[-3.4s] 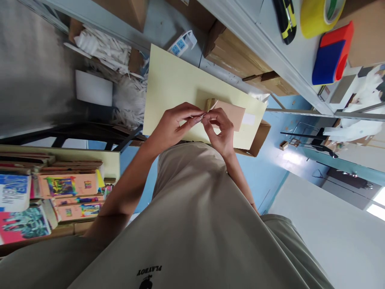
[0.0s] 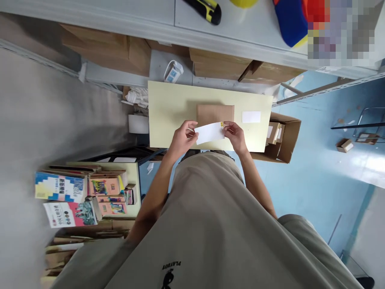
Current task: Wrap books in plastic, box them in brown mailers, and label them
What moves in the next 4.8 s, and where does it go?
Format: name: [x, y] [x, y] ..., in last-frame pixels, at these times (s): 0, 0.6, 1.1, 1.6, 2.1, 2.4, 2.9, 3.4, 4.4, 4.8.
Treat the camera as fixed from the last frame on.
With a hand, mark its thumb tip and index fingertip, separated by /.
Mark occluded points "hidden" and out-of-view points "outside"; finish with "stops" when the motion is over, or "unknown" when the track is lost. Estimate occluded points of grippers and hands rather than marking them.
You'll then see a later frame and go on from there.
white adhesive label: [210, 132] [217, 128] [216, 120] [214, 119] [214, 119] [214, 118] [213, 118] [210, 118] [211, 118] [215, 118]
left hand: [198, 134]/[196, 125] [206, 128]/[199, 119] [204, 118]/[200, 111] [204, 118]/[199, 113] [204, 117]/[199, 114] [204, 117]/[198, 114] [203, 118]/[198, 114] [203, 118]/[199, 114] [199, 127]/[198, 119] [200, 129]/[197, 120]
right hand: [221, 129]/[223, 124] [233, 132]/[234, 126] [226, 116]/[233, 117] [226, 118]/[229, 116] [227, 118]/[228, 115] [225, 124]/[223, 124] [215, 122]/[215, 123] [210, 118]/[209, 118] [203, 121]/[209, 115] [203, 119]/[208, 119]

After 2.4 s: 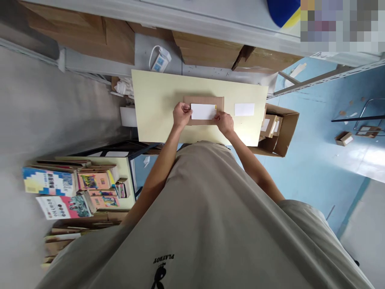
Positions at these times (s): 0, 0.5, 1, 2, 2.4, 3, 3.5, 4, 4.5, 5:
white adhesive label: [203, 112] [202, 111] [200, 111] [201, 111] [204, 111] [205, 112] [215, 130] [251, 131] [308, 129] [312, 127]
small sealed brown mailer box: [203, 110] [203, 110] [203, 110] [203, 110] [203, 110] [204, 115] [214, 134] [249, 135] [300, 131] [307, 126]
left hand: [193, 110]/[187, 107] [192, 111]/[186, 107] [192, 111]/[187, 107] [188, 121]/[186, 112] [189, 122]/[186, 113] [189, 128]/[185, 117] [200, 126]/[197, 126] [235, 130]/[232, 127] [300, 122]/[303, 114] [260, 137]/[262, 134]
right hand: [215, 118]/[213, 118] [205, 116]/[204, 116] [199, 111]/[198, 112] [192, 114]/[199, 108] [192, 113]/[198, 112] [215, 128]/[219, 122] [229, 137]/[230, 139] [263, 140]/[254, 141] [293, 147]/[288, 145] [280, 140]/[274, 141]

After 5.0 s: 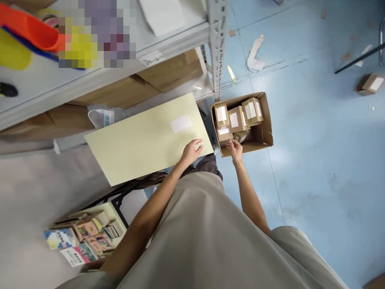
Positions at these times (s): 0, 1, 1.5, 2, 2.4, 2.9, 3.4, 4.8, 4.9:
blue, white and yellow textbook: [61, 238] [61, 238] [61, 238] [61, 238] [63, 239] [37, 272] outside outside outside
left hand: [202, 145]/[204, 141] [106, 237]/[103, 233] [107, 250]/[108, 249] [107, 245]/[110, 244] [84, 249]/[85, 246] [57, 271]/[59, 271] outside outside outside
right hand: [229, 138]/[228, 141] [88, 232]/[104, 215] [72, 263]/[88, 245] [62, 254]/[75, 243] [71, 237]/[67, 232] [28, 279]/[38, 263] outside outside outside

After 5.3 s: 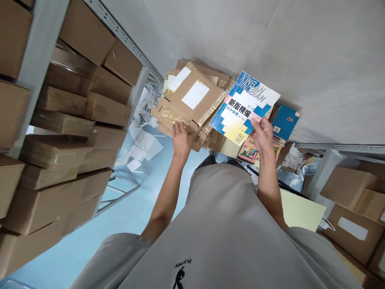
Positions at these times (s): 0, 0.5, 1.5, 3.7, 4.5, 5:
blue, white and yellow textbook: [245, 108] [250, 103] [181, 100] [169, 43] [263, 109] [259, 144]
flattened brown mailer with labels and tape: [188, 101] [181, 91] hidden [187, 102] [194, 103] [189, 100]
left hand: [186, 136]/[181, 121] [164, 125]/[162, 116] unknown
right hand: [252, 119]/[248, 114] [257, 117]/[254, 113] [174, 90]/[191, 95] [187, 32]/[178, 19] [279, 113]/[277, 113] [277, 149]/[274, 148]

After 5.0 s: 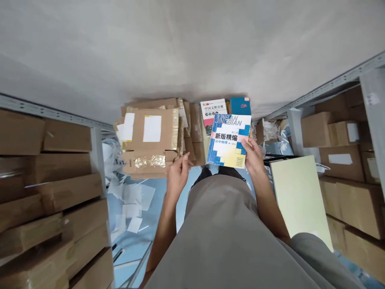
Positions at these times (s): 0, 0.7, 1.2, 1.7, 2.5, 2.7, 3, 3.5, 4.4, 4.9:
blue, white and yellow textbook: [229, 140] [252, 150] [256, 137] [222, 117] [214, 113] stops
teal children's book: [241, 107] [241, 107] [241, 107] [241, 107] [240, 110] [243, 108] [243, 113] [232, 113] [291, 166] [319, 197]
left hand: [188, 155]/[192, 156] [250, 147]/[241, 151] [260, 135]/[250, 138] [222, 122]/[219, 118] [233, 124]/[232, 120] [235, 122]/[233, 120] [233, 123]/[228, 123] unknown
right hand: [241, 139]/[241, 138] [267, 151]/[263, 150] [274, 139]/[268, 136] [237, 117]/[233, 117] [246, 118]/[247, 119] [250, 112]/[251, 116] [253, 124]/[252, 126] [239, 118]/[241, 121] [287, 183]/[281, 185] [306, 202]/[319, 199]

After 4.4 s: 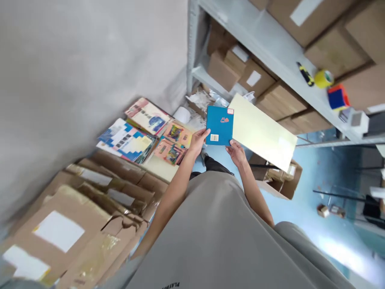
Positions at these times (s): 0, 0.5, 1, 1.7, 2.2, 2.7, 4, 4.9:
teal children's book: [220, 126] [258, 124] [278, 117] [286, 114] [287, 119] [281, 114] [286, 111] [292, 118]
left hand: [212, 128]/[212, 131] [251, 127]/[253, 125] [274, 117]/[263, 116] [281, 123]/[279, 119] [279, 115]/[270, 118] [280, 122]/[276, 119] [277, 106]/[269, 111] [295, 131]/[296, 122]
right hand: [229, 140]/[230, 143] [256, 134]/[261, 123] [286, 118]/[277, 122] [289, 113]/[282, 115] [297, 118]/[286, 120] [285, 115]/[275, 115] [294, 114]/[291, 115] [288, 110]/[269, 111]

